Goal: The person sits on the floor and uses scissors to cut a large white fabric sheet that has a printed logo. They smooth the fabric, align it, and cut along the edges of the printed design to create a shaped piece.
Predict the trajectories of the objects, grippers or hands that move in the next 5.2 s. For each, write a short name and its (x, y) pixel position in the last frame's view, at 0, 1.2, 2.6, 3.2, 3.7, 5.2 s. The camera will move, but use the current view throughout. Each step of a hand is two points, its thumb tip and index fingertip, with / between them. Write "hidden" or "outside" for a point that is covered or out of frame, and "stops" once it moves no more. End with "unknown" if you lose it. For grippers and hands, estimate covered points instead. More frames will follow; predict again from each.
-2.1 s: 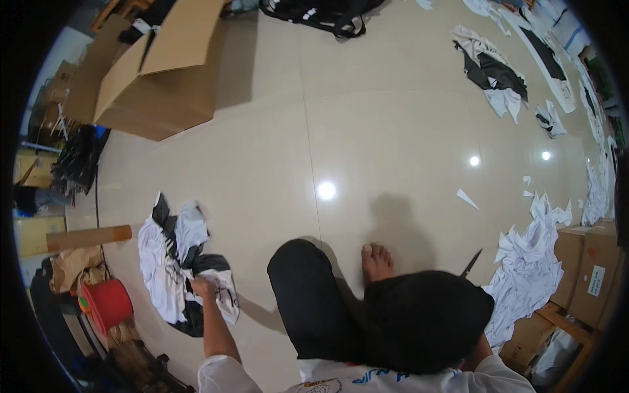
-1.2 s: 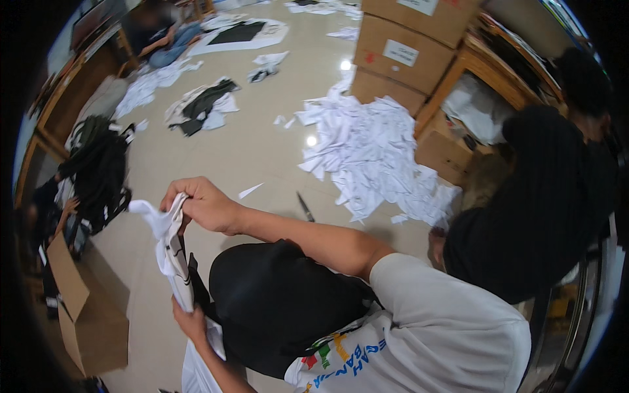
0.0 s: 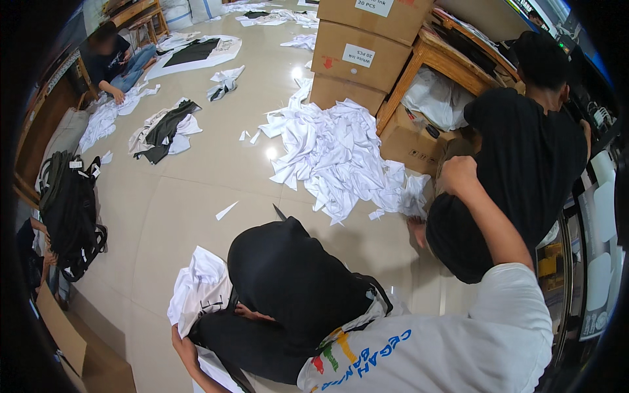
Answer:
white fabric sheet with PLAYCE logo and dark panels: (200, 293) (165, 322) (138, 348) (180, 314) (184, 311) (156, 347)
left hand: (184, 339)/(180, 324) (166, 340)/(136, 334) unknown
right hand: (448, 180)/(452, 177) (127, 267)/(117, 276) (221, 142)/(193, 141) (261, 226)/(249, 226) (266, 213)/(265, 209) (83, 243)/(83, 250)

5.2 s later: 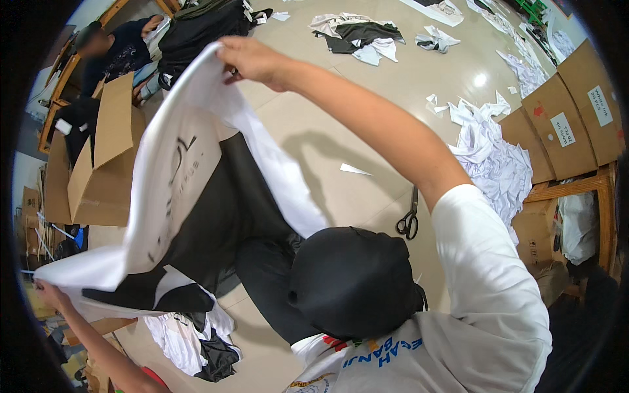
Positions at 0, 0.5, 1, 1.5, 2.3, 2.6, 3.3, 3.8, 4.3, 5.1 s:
white fabric sheet with PLAYCE logo and dark panels: (197, 196) (225, 214) (227, 207) (224, 218) (224, 222) (245, 198) (249, 201) (252, 223) (252, 227) (195, 166)
left hand: (37, 274)/(37, 276) (149, 280)/(145, 278) (227, 284)/(225, 297) (207, 271)/(209, 263) (212, 282)/(214, 271) (213, 299)/(213, 290) (172, 282)/(173, 274) (172, 322)/(171, 307) (166, 327)/(167, 315) (67, 260)/(70, 250)
right hand: (216, 51)/(208, 59) (343, 171)/(341, 166) (368, 188)/(377, 187) (321, 213)/(322, 210) (310, 205)/(318, 190) (321, 183)/(316, 181) (381, 148)/(380, 137) (393, 220)/(396, 214) (406, 199)/(399, 201) (388, 12)/(386, 11)

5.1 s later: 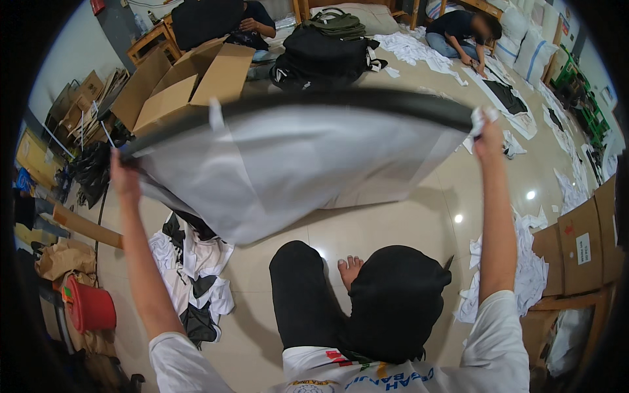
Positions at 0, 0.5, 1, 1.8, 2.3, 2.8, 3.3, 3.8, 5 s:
white fabric sheet with PLAYCE logo and dark panels: (300, 157) (322, 187) (305, 191) (309, 202) (306, 198) (308, 183) (316, 194) (322, 215) (326, 205)
left hand: (107, 152)/(116, 147) (88, 222)/(97, 217) (146, 233)/(156, 233) (254, 274)/(249, 262) (240, 261)/(239, 258) (223, 238)/(225, 231) (211, 250)/(215, 239) (192, 267)/(198, 255) (246, 219)/(241, 204)
right hand: (479, 112)/(477, 110) (533, 184)/(527, 181) (443, 219)/(446, 215) (415, 260)/(411, 250) (417, 250)/(417, 244) (436, 223)/(435, 218) (447, 223)/(443, 218) (462, 253)/(458, 248) (414, 209)/(421, 209)

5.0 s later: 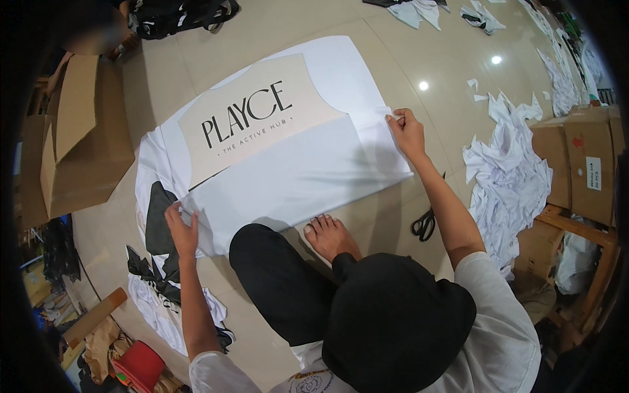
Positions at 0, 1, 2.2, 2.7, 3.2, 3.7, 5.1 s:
white fabric sheet with PLAYCE logo and dark panels: (270, 152) (269, 151) (267, 151) (266, 150) (256, 151) (251, 147) (251, 147)
left hand: (195, 215)/(181, 204) (227, 254)/(225, 247) (225, 243)/(214, 231) (238, 225)/(214, 211) (241, 223)/(216, 209) (241, 219)/(217, 207) unknown
right hand: (387, 120)/(396, 116) (401, 158)/(409, 150) (401, 156)/(407, 151) (362, 173)/(375, 147) (356, 176)/(371, 148) (354, 172)/(369, 145) unknown

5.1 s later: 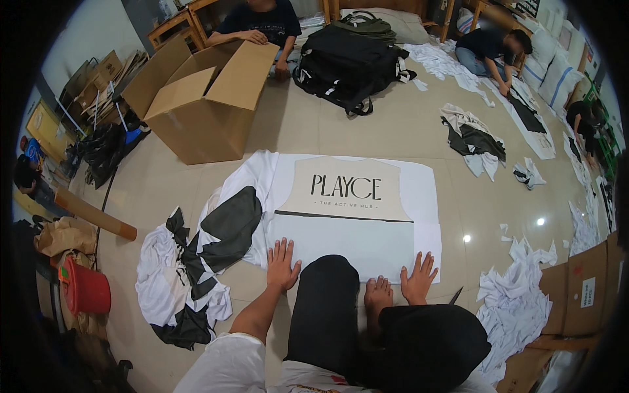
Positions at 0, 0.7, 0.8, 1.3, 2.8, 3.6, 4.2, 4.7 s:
black scissors: (455, 297) (455, 297) (455, 297) (455, 297) (449, 308) (445, 307) (446, 314) (450, 304)

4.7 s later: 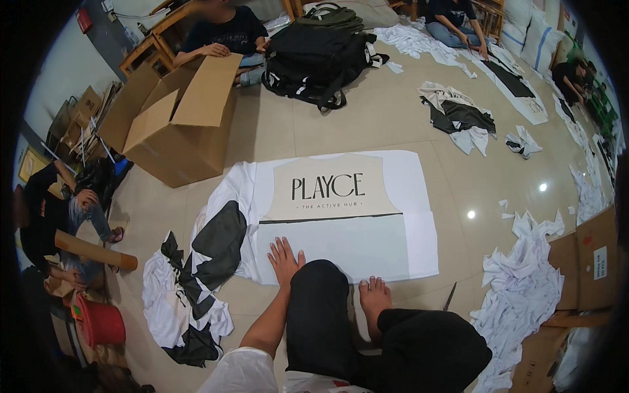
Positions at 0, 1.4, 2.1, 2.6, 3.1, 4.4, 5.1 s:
black scissors: (449, 298) (438, 305) (417, 308) (413, 308) (411, 304) stops
left hand: (302, 253)/(283, 239) (298, 250)/(281, 236) (307, 221)/(294, 205) (386, 232)/(371, 214) stops
right hand: (364, 290)/(366, 282) (364, 289)/(365, 282) (360, 296)/(364, 288) (407, 321)/(406, 330) (404, 317)/(404, 327) (403, 315)/(405, 326) (386, 309)/(390, 319)

